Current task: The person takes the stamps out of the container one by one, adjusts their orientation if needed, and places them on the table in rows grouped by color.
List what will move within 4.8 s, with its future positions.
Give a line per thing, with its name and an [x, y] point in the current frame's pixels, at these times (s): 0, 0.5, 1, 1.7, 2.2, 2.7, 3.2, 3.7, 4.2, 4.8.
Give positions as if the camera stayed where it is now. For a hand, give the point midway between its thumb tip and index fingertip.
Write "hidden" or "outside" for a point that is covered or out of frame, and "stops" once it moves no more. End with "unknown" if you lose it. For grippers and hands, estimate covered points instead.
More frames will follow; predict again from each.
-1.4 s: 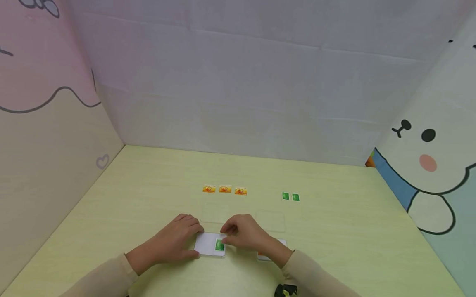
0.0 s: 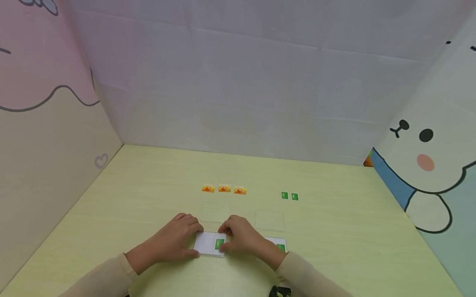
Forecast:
green postage stamp: [219, 244] [219, 244] [220, 240] [220, 238] [220, 240] [220, 238] [222, 236] stops
right hand: [218, 242] [219, 243] [220, 241] [220, 238] [219, 237] [220, 236] [222, 233] [222, 232] stops

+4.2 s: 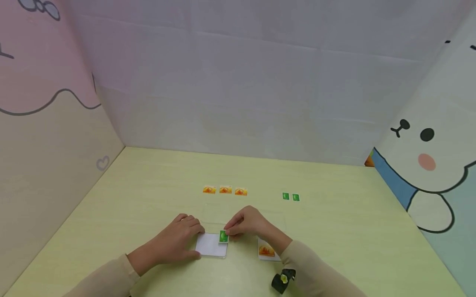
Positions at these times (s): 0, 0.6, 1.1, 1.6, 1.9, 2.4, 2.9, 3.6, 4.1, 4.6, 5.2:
green postage stamp: [224, 236] [226, 235] [230, 235] [233, 233] [235, 232] [238, 232] [241, 230] [244, 230] [245, 229] [247, 227] [248, 226]
right hand: [224, 232] [226, 231] [230, 230] [233, 228] [235, 227] [238, 227] [242, 226] [244, 225] [246, 225] [247, 223] [249, 221]

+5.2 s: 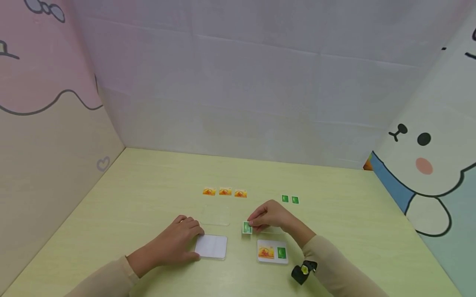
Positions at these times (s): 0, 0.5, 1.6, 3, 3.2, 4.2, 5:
green postage stamp: [248, 228] [250, 226] [251, 223] [253, 220] [254, 219] [255, 217] [257, 214]
right hand: [248, 223] [250, 222] [252, 219] [253, 215] [254, 215] [256, 213] [258, 210]

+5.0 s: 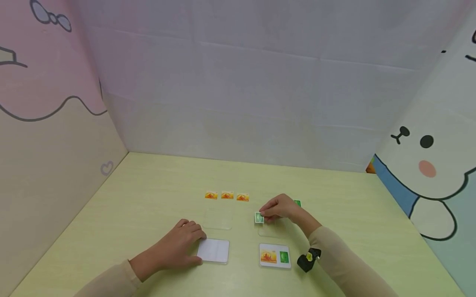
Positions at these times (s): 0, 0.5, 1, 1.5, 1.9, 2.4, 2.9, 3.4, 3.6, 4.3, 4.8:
green postage stamp: [260, 218] [261, 216] [263, 213] [265, 210] [267, 208] [268, 207] [272, 204] [274, 202] stops
right hand: [260, 213] [261, 212] [263, 210] [265, 206] [267, 204] [269, 203] [272, 201] [275, 199] stops

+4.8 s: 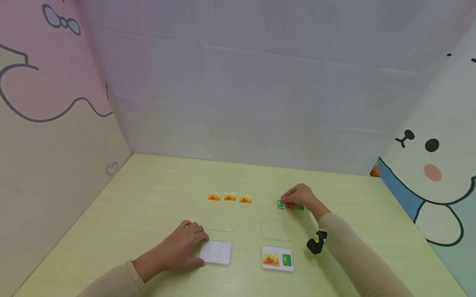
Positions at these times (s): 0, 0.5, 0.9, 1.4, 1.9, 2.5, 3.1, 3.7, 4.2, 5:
right hand: [281, 200] [282, 200] [281, 199] [281, 200] [282, 200] [283, 204] [284, 212] [282, 222] [283, 229] [285, 242]

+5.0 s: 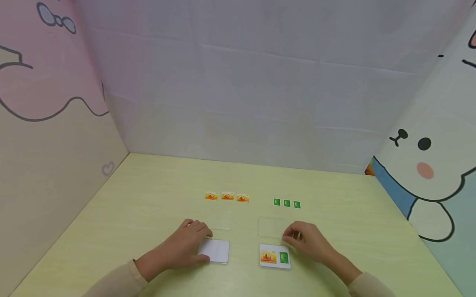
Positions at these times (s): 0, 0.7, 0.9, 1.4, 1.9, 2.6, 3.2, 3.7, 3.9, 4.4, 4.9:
left hand: [209, 249] [219, 249] [222, 250] [235, 252] [248, 253] [261, 254] [263, 254] [263, 255] [264, 255] [264, 251] [263, 250]
right hand: [282, 240] [281, 248] [281, 250] [281, 254] stops

